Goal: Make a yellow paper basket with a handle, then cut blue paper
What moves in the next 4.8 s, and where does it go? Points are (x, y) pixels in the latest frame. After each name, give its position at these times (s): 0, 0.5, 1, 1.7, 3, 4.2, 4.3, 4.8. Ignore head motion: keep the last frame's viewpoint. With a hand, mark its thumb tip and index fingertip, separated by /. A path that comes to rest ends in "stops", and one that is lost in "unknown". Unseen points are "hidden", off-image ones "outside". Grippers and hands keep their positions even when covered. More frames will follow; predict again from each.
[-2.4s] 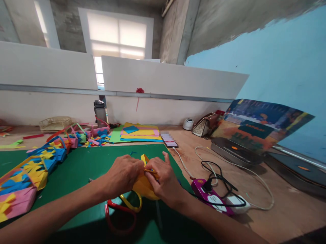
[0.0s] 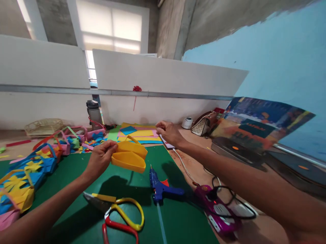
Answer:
yellow paper basket with handle: (129, 156) (118, 175) (112, 199) (113, 204) (126, 207) (131, 226) (132, 229) (129, 213)
left hand: (118, 145)/(118, 150) (107, 164)/(106, 165) (97, 184)/(98, 183) (98, 185)/(100, 186) (106, 199)/(106, 205) (123, 213)/(122, 220) (123, 212)/(122, 218) (116, 201)/(115, 207)
right hand: (158, 129)/(155, 128) (145, 164)/(145, 170) (145, 177)/(144, 176) (162, 171)/(159, 170) (140, 194)/(141, 204) (131, 197)/(126, 200) (133, 193)/(128, 191) (157, 163)/(147, 164)

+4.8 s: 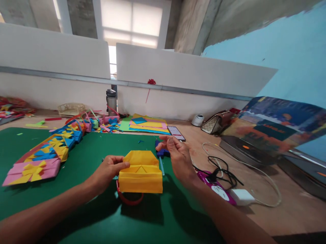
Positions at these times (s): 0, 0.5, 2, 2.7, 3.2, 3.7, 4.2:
left hand: (132, 163)/(129, 168) (137, 170)/(137, 178) (128, 155)/(128, 164) (128, 159)/(132, 162) (127, 158)/(130, 164) (125, 154)/(126, 162) (126, 158)/(128, 164)
right hand: (168, 136)/(158, 139) (142, 165)/(141, 167) (149, 170)/(144, 157) (156, 165)/(142, 157) (158, 164)/(143, 160) (156, 158)/(149, 143) (157, 160)/(146, 157)

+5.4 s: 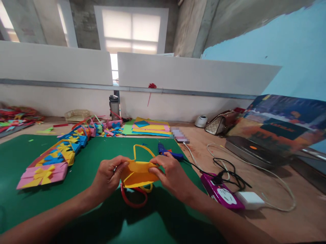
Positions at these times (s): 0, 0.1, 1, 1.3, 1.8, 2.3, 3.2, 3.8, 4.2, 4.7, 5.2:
yellow paper basket with handle: (139, 174) (139, 173) (140, 179) (141, 185) (140, 182) (139, 184) (139, 183) (142, 175) (141, 180) (143, 178) (145, 175)
left hand: (128, 162)/(132, 166) (128, 162)/(131, 167) (134, 168)/(132, 176) (137, 173)/(135, 182) (132, 168)/(133, 169) (138, 173)/(140, 178) (134, 172)/(132, 176) (131, 167)/(130, 170) (140, 172)/(142, 174) (132, 169)/(135, 171) (130, 167)/(132, 169)
right hand: (149, 167)/(148, 167) (150, 166)/(149, 168) (147, 171)/(147, 175) (143, 175)/(146, 182) (144, 174)/(147, 179) (143, 174)/(140, 178) (149, 170)/(151, 176) (152, 162)/(153, 168) (148, 169)/(147, 175) (152, 165)/(152, 172) (154, 162)/(155, 169)

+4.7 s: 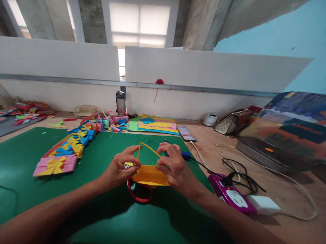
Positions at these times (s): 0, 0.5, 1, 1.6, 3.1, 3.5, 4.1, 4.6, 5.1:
yellow paper basket with handle: (149, 175) (152, 172) (147, 181) (147, 186) (148, 184) (147, 184) (146, 181) (146, 180) (145, 178)
left hand: (139, 165)/(141, 167) (137, 163)/(138, 165) (144, 170)/(147, 175) (143, 170)/(145, 178) (148, 171)/(149, 177) (146, 170)/(149, 179) (148, 172)/(148, 176) (147, 171)/(147, 174) (147, 170)/(145, 175)
right hand: (159, 162)/(159, 170) (161, 160)/(162, 167) (152, 169)/(151, 174) (154, 173)/(152, 179) (156, 172)/(151, 177) (154, 173)/(150, 176) (153, 174)/(148, 175) (153, 175)/(148, 176) (155, 171)/(153, 177)

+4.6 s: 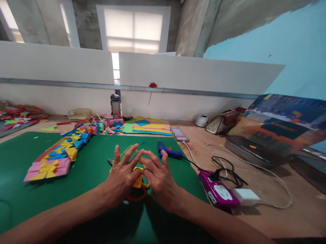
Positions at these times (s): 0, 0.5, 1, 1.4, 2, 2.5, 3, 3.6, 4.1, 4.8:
yellow paper basket with handle: (139, 178) (138, 177) (138, 177) (137, 154) (139, 156) (139, 162) (138, 164) (138, 167) (135, 165) (136, 156)
left hand: (140, 170)/(140, 173) (140, 168)/(137, 174) (141, 168)/(142, 161) (123, 154)/(123, 139) (127, 165)/(127, 146) (129, 165)/(128, 166) (129, 163)/(127, 166) (128, 163)/(130, 165) (124, 160)/(123, 155) (124, 152)/(122, 151)
right hand: (145, 173)/(140, 175) (147, 169)/(145, 175) (150, 164)/(148, 168) (156, 151)/(156, 156) (158, 150)/(158, 156) (154, 155)/(156, 162) (155, 162)/(146, 155) (148, 161)/(143, 163) (148, 168)/(142, 164) (148, 158)/(151, 169)

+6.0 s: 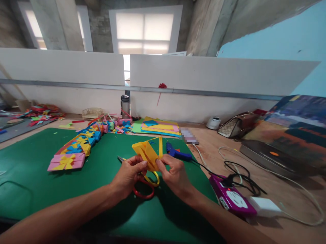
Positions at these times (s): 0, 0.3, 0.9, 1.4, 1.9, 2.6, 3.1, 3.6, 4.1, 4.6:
yellow paper basket with handle: (147, 156) (145, 154) (145, 159) (143, 158) (144, 157) (145, 159) (152, 154) (146, 165) (141, 164) (142, 166)
left hand: (149, 162)/(145, 162) (150, 164)/(146, 166) (153, 168)/(152, 173) (154, 166)/(149, 175) (150, 161)/(146, 169) (151, 165)/(151, 172) (154, 174)/(159, 176) (149, 179)/(151, 157) (150, 180)/(147, 156) (141, 173)/(144, 156)
right hand: (157, 159)/(157, 168) (157, 161)/(158, 168) (156, 162)/(161, 168) (144, 172)/(153, 158) (147, 170)/(152, 150) (152, 163)/(152, 149) (159, 163)/(159, 143) (149, 177)/(149, 154) (148, 177)/(146, 160) (150, 171)/(152, 172)

